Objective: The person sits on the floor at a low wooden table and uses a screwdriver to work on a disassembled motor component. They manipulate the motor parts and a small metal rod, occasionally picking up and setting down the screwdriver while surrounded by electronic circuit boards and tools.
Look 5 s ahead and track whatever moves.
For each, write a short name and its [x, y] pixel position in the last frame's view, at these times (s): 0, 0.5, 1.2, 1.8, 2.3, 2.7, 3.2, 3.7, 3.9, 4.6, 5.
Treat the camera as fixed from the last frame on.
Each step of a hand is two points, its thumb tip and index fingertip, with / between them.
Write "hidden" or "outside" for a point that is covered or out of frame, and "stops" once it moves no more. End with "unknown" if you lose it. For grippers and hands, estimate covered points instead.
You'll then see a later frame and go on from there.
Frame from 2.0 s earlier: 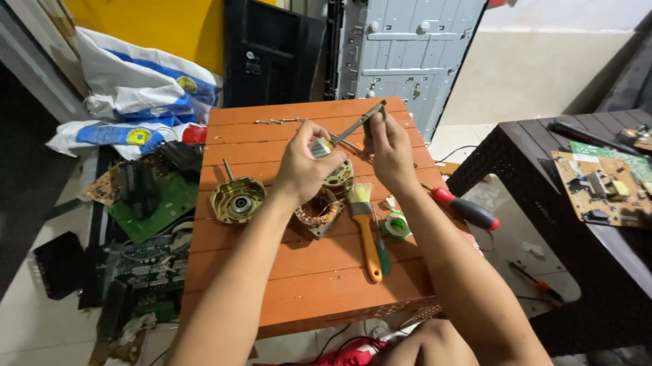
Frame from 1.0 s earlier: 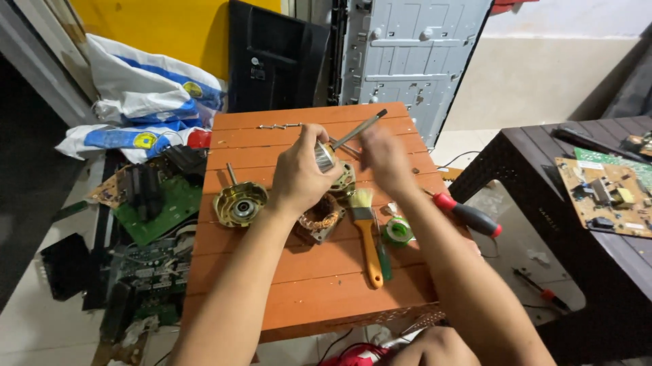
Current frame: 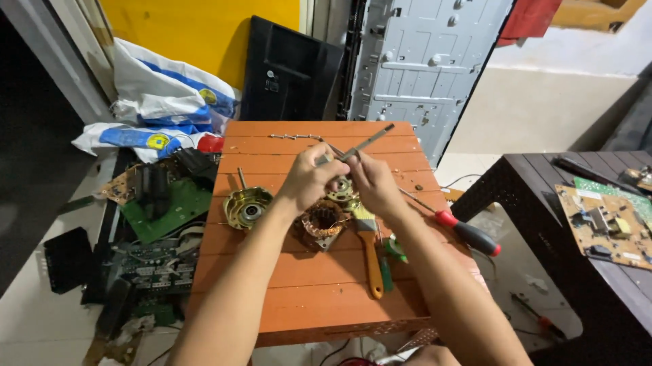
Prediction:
small strip of sandpaper: [351, 157] [382, 140] [351, 162] [387, 139] [348, 157] [372, 141] [372, 138] [373, 143] [360, 149] [352, 154] [368, 143]
left hand: [348, 168]/[342, 170] [347, 167]/[340, 170] [346, 177]/[336, 155] [336, 170]/[334, 152] [336, 171]/[335, 153] [335, 168]/[338, 156] [334, 165]/[339, 157] [329, 161]/[344, 162] [329, 159]/[344, 161] [336, 169]/[340, 155] [340, 176]/[335, 156]
right hand: [353, 157]/[349, 175] [381, 139]/[371, 164] [370, 151]/[365, 174] [396, 134]/[383, 158] [351, 158]/[352, 177] [372, 140]/[365, 166] [362, 142]/[358, 170] [367, 140]/[362, 170] [358, 146]/[358, 174] [360, 143]/[359, 171] [369, 136]/[367, 162]

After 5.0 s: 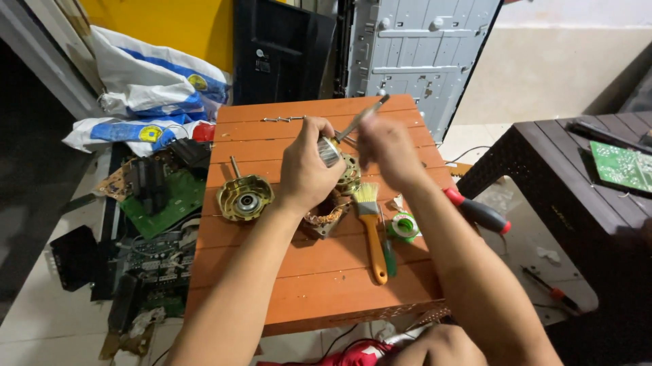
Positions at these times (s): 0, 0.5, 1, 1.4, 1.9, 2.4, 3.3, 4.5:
small strip of sandpaper: [363, 121] [344, 137] [342, 137] [364, 122] [364, 120] [370, 124] [365, 122] [349, 130]
left hand: [335, 159]/[327, 138] [336, 162]/[327, 137] [332, 158]/[331, 142] [326, 152]/[334, 144] [333, 159]/[329, 138] [333, 163]/[321, 140] [339, 151]/[328, 134] [326, 136]/[321, 163]
right hand: [364, 114]/[363, 142] [352, 124]/[355, 154] [344, 133]/[352, 160] [357, 121]/[362, 148] [359, 118]/[362, 155] [372, 112]/[366, 140] [373, 115]/[361, 134] [353, 126]/[347, 142]

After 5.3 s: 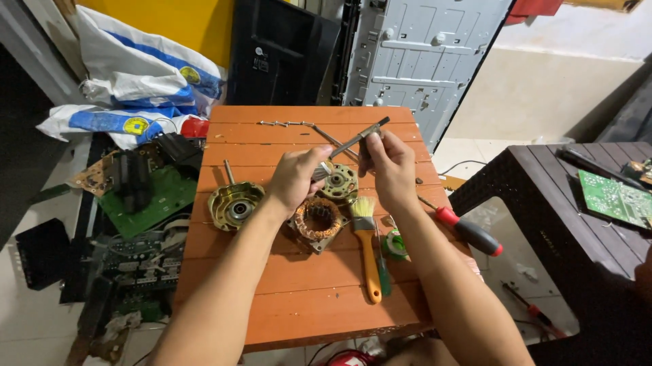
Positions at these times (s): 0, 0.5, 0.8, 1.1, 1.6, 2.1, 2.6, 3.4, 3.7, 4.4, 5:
metal motor rotor with long shaft: [330, 158] [328, 158] [327, 156] [333, 153] [333, 156] [329, 161] [327, 154] [327, 140] [320, 135] [333, 143] [332, 155]
small strip of sandpaper: [367, 136] [344, 146] [343, 145] [348, 144] [362, 139] [344, 147] [361, 115] [365, 123] [365, 116] [361, 129] [345, 143]
left hand: [330, 144]/[326, 177] [329, 141]/[328, 173] [324, 136]/[330, 160] [340, 155]/[335, 167] [333, 154]/[337, 171] [337, 149]/[334, 172] [329, 144]/[331, 170] [330, 147]/[329, 146] [329, 139]/[326, 151] [334, 146]/[343, 155] [339, 155]/[339, 155]
right hand: [368, 135]/[359, 152] [346, 151]/[340, 153] [347, 152]/[342, 152] [354, 146]/[348, 150] [364, 139]/[355, 144] [349, 148]/[342, 148] [378, 130]/[366, 136] [374, 135]/[370, 128] [372, 135]/[370, 129] [369, 138]/[366, 129] [352, 144]/[356, 145]

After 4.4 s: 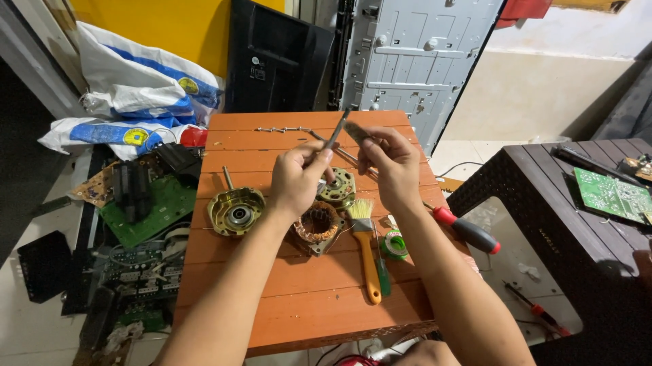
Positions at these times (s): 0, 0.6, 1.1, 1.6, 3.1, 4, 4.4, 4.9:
metal motor rotor with long shaft: [329, 146] [329, 158] [333, 162] [335, 161] [345, 157] [339, 158] [343, 157] [337, 151]
small strip of sandpaper: [357, 132] [342, 146] [338, 148] [340, 144] [359, 131] [341, 144] [407, 109] [384, 123]
left hand: [331, 150]/[339, 158] [336, 158]/[336, 158] [339, 165]/[339, 165] [338, 165]/[339, 166] [343, 162]/[349, 163] [342, 162]/[347, 162] [341, 161]/[346, 161] [337, 154]/[342, 157]
right hand: [365, 141]/[362, 132] [348, 148]/[352, 149] [347, 147]/[354, 158] [351, 145]/[358, 157] [358, 140]/[364, 152] [344, 149]/[353, 158] [405, 116]/[401, 126] [386, 127]/[385, 121]

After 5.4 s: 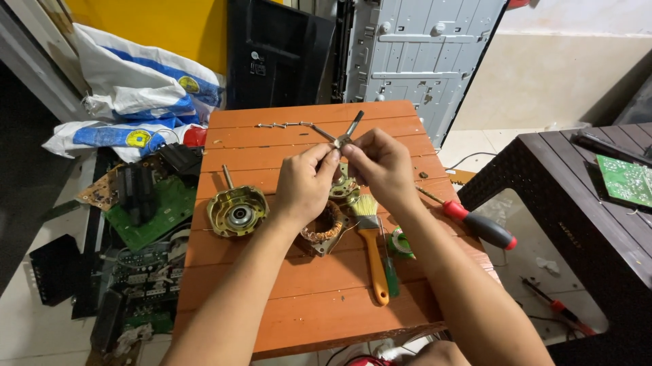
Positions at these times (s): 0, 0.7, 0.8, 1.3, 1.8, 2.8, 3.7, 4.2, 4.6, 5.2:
metal motor rotor with long shaft: [336, 149] [342, 162] [349, 158] [341, 156] [344, 160] [340, 157] [349, 160] [342, 155] stops
small strip of sandpaper: [342, 142] [343, 141] [362, 121] [341, 139] [343, 141] [340, 141] [410, 104] [381, 116] [339, 143] [342, 136]
left hand: [336, 153]/[343, 161] [344, 159]/[349, 180] [347, 160]/[352, 183] [344, 161]/[349, 179] [345, 160]/[351, 176] [348, 163]/[353, 176] [352, 163]/[356, 178] [349, 161]/[352, 166] [345, 159]/[351, 165] [344, 159]/[348, 161]
right hand: [347, 146]/[351, 148] [349, 141]/[360, 153] [360, 128]/[368, 144] [346, 142]/[358, 154] [343, 142]/[356, 154] [351, 135]/[364, 149] [414, 111]/[412, 126] [390, 119]/[388, 121] [349, 142]/[355, 153] [351, 135]/[360, 154]

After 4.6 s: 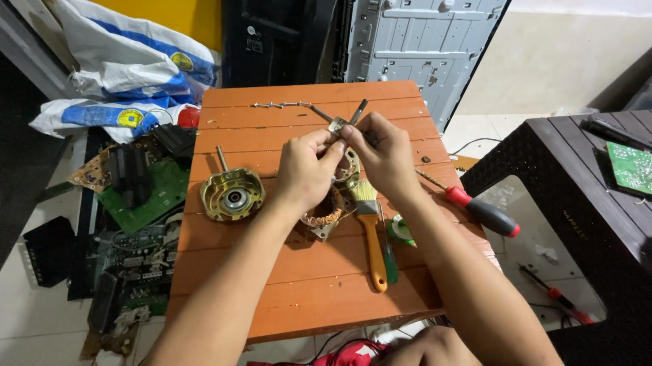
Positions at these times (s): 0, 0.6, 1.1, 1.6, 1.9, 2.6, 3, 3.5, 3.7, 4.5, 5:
small strip of sandpaper: [338, 126] [342, 118] [348, 113] [344, 118] [338, 121] [344, 128] [357, 118] [394, 95] [387, 99] [369, 107] [348, 118]
left hand: [344, 142]/[350, 149] [344, 143]/[348, 145] [346, 147]/[351, 147] [347, 150]/[349, 146] [344, 151]/[345, 146] [349, 148]/[345, 151] [346, 150]/[347, 154] [345, 143]/[346, 143] [349, 143]/[348, 137] [338, 142]/[339, 137] [341, 140]/[340, 136]
right hand: [349, 125]/[355, 137] [351, 118]/[360, 138] [352, 117]/[363, 136] [353, 117]/[364, 136] [348, 118]/[360, 137] [346, 126]/[357, 142] [357, 117]/[367, 133] [400, 102]/[396, 98] [396, 106]/[389, 100] [378, 108]/[371, 107] [358, 119]/[361, 132]

